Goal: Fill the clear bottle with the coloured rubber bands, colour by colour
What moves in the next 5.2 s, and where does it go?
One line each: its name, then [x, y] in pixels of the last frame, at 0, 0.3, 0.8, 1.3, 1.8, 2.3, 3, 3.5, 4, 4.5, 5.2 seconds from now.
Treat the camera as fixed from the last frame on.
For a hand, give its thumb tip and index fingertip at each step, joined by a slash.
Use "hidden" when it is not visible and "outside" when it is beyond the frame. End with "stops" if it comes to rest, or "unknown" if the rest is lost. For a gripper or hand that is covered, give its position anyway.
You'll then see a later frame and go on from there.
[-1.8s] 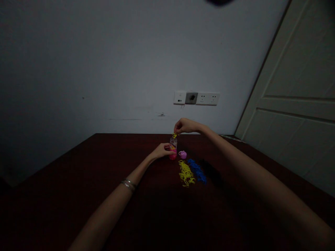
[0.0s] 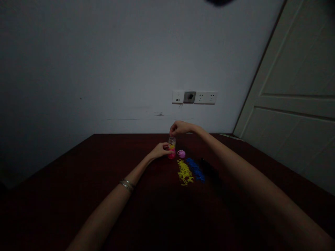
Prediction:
bunch of yellow rubber bands: hidden hidden hidden [184, 171] [184, 168] [176, 138] [170, 136] [172, 143] hidden hidden hidden
left hand: [174, 153]/[174, 148] [174, 153]/[174, 148] [174, 153]/[173, 148] [174, 153]/[174, 148] [174, 153]/[174, 148] [174, 153]/[174, 148] [174, 153]/[174, 148] [174, 153]/[174, 148] [174, 153]/[174, 148] [173, 155]/[174, 148] [168, 157]/[170, 149]
right hand: [174, 135]/[171, 136] [177, 138]/[174, 138] [190, 173]/[181, 166] [189, 173]/[186, 172] [190, 167]/[186, 170] [179, 138]/[177, 139] [174, 136]/[172, 137] [174, 137]/[172, 137] [176, 135]/[173, 136] [188, 147]/[184, 147] [186, 151]/[181, 149]

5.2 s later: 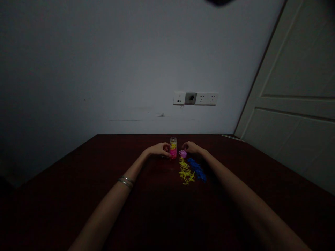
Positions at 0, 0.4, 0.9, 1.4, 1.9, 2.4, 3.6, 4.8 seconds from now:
yellow rubber band: hidden hidden hidden hidden hidden [168, 159] [171, 138] hidden
left hand: [170, 157]/[172, 149] [163, 161]/[164, 158] [166, 139]/[166, 139] [172, 138]/[173, 138] [163, 149]/[164, 149] [167, 159]/[167, 157] [168, 137]/[169, 138] [181, 174]/[184, 176]
right hand: [187, 151]/[182, 149] [189, 147]/[187, 146] [183, 138]/[179, 136] [181, 135]/[176, 134] [178, 136]/[173, 135] [191, 143]/[187, 143] [211, 157]/[209, 156] [212, 158]/[209, 159]

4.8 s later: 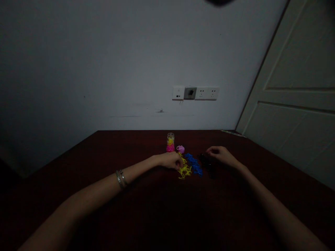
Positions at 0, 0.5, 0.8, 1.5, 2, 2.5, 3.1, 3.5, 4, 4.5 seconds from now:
bunch of yellow rubber bands: [180, 166] [177, 159] [172, 132] [171, 132] hidden hidden hidden hidden hidden hidden
bunch of yellow rubber bands: hidden hidden hidden hidden hidden hidden [181, 164] [174, 130] [171, 132] [171, 134]
left hand: [178, 169]/[180, 170] [174, 158]/[176, 159] [169, 131]/[171, 131] [169, 132]/[170, 132] [175, 131]/[177, 132] [180, 172]/[183, 171] [178, 165]/[181, 167] [174, 130]/[177, 130] [170, 131]/[173, 131] [170, 133]/[173, 132]
right hand: [210, 153]/[207, 154] [209, 153]/[207, 153] [209, 153]/[206, 153] [209, 152]/[206, 153] [209, 152]/[206, 153] [210, 152]/[207, 152] [203, 152]/[200, 153] stops

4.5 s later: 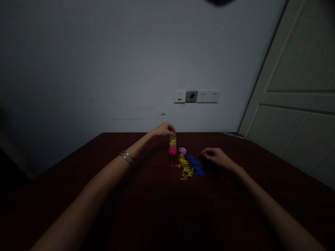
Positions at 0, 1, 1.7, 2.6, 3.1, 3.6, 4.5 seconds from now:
bunch of yellow rubber bands: hidden [189, 172] [187, 171] [172, 134] [173, 140] hidden hidden
left hand: [172, 135]/[175, 134] [163, 142]/[163, 145] [160, 145]/[162, 146] [161, 144]/[162, 146] [161, 143]/[162, 146] [161, 143]/[162, 146] [179, 160]/[176, 163]
right hand: [205, 155]/[201, 155] [193, 177]/[187, 171] [188, 172]/[187, 173] [175, 134]/[172, 134] [175, 135]/[172, 134] [189, 142]/[188, 142] [205, 150]/[204, 150]

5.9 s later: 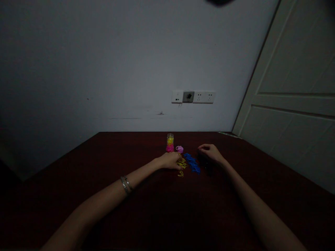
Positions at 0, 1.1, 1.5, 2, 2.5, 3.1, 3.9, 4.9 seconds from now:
bunch of yellow rubber bands: [181, 165] [177, 135] [171, 132] [170, 137] hidden hidden hidden hidden
bunch of yellow rubber bands: hidden hidden hidden hidden hidden [179, 157] [178, 157] [172, 131]
left hand: [182, 170]/[180, 165] [174, 137]/[176, 137] [170, 132]/[171, 133] [170, 133]/[171, 134] [170, 132]/[171, 132] [160, 142]/[159, 146] stops
right hand: [201, 150]/[199, 150] [200, 151]/[198, 150] [200, 151]/[197, 150] [199, 151]/[197, 151] [200, 151]/[197, 151] [184, 159]/[181, 156] [181, 158]/[178, 158] [175, 132]/[173, 132]

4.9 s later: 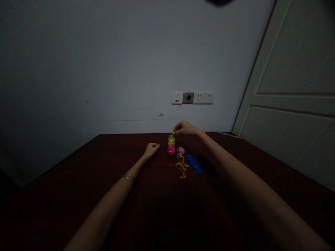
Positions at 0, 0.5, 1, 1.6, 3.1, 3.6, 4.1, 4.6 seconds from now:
bunch of yellow rubber bands: hidden hidden hidden hidden [180, 165] [180, 164] [172, 135] [171, 136]
left hand: [160, 145]/[160, 149] [160, 145]/[160, 149] [160, 145]/[160, 149] [158, 143]/[159, 147] [180, 168]/[182, 163] [177, 166]/[178, 168] [173, 135]/[172, 135] [171, 134]/[171, 135]
right hand: [176, 134]/[174, 133] [173, 136]/[170, 135] [173, 134]/[170, 134] [196, 147]/[193, 146] [187, 165]/[180, 163] [186, 164]/[180, 163] [184, 163]/[179, 159] [184, 158]/[180, 154]

